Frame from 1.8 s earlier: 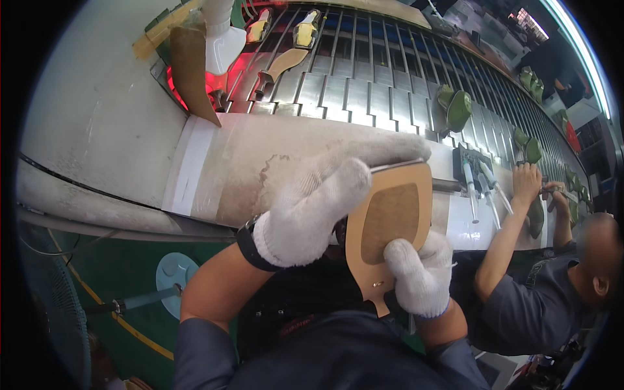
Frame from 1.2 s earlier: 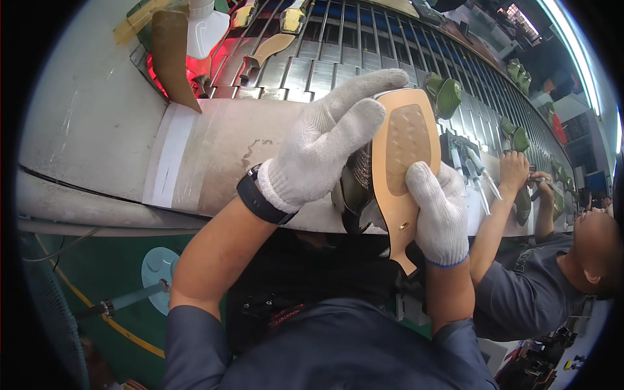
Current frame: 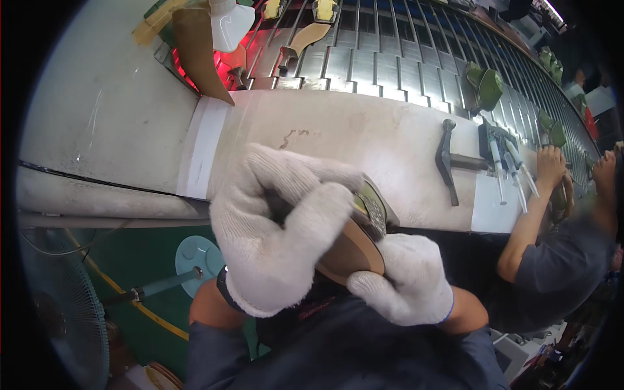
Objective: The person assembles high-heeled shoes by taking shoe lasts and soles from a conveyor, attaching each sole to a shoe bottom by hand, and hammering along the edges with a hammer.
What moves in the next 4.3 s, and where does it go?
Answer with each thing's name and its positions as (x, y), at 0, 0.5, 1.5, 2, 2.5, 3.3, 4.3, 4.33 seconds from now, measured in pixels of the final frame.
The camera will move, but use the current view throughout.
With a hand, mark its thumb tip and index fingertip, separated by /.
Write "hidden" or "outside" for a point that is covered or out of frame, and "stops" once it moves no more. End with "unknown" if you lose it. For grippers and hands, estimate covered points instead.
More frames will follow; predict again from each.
high-heeled shoe with tan sole on green last: (356, 234) (336, 221) (376, 163) (375, 182) (372, 201) (374, 204) (384, 196) (384, 197)
left hand: (332, 191)/(319, 176) (286, 191)/(289, 171) (345, 198)/(349, 181) (427, 134)/(411, 112) (373, 117)/(394, 142) (384, 112)/(401, 140) (401, 114)/(405, 106) (397, 117)/(401, 103)
right hand: (347, 279)/(358, 262) (341, 253)/(356, 248) (372, 209)/(381, 199) (448, 186)/(454, 163) (385, 199)/(387, 177) (388, 178)/(385, 152) (403, 163)/(410, 153) (404, 169)/(408, 163)

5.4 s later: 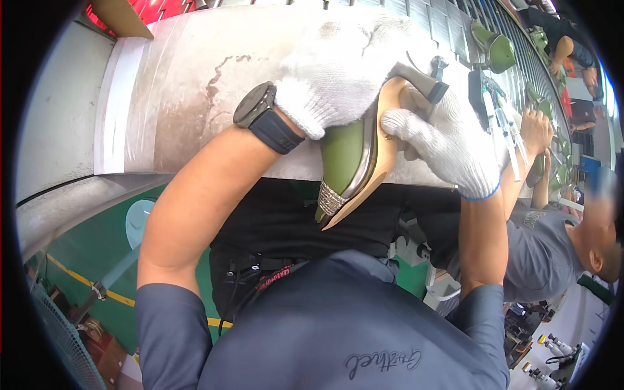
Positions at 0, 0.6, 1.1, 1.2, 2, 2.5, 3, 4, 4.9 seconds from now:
high-heeled shoe with tan sole on green last: (361, 144) (365, 147) (359, 137) (348, 100) (337, 141) (336, 140) (321, 126) (358, 109) (387, 96)
cobbler's hammer: (439, 70) (439, 70) (439, 70) (439, 70) (439, 70) (439, 70) (439, 70) (439, 70) (460, 153)
left hand: (396, 35)/(401, 34) (407, 38)/(407, 47) (357, 66)/(345, 8) (312, 90)/(285, 24) (331, 177)/(328, 113) (335, 182)/(332, 122) (340, 166)/(339, 126) (348, 132)/(338, 105) (365, 129)/(399, 58)
right hand: (383, 116)/(391, 83) (373, 103)/(390, 85) (378, 110)/(377, 88) (372, 120)/(388, 82) (343, 170)/(347, 96) (341, 174)/(351, 104) (355, 166)/(345, 103) (380, 119)/(390, 59) (439, 127)/(425, 107)

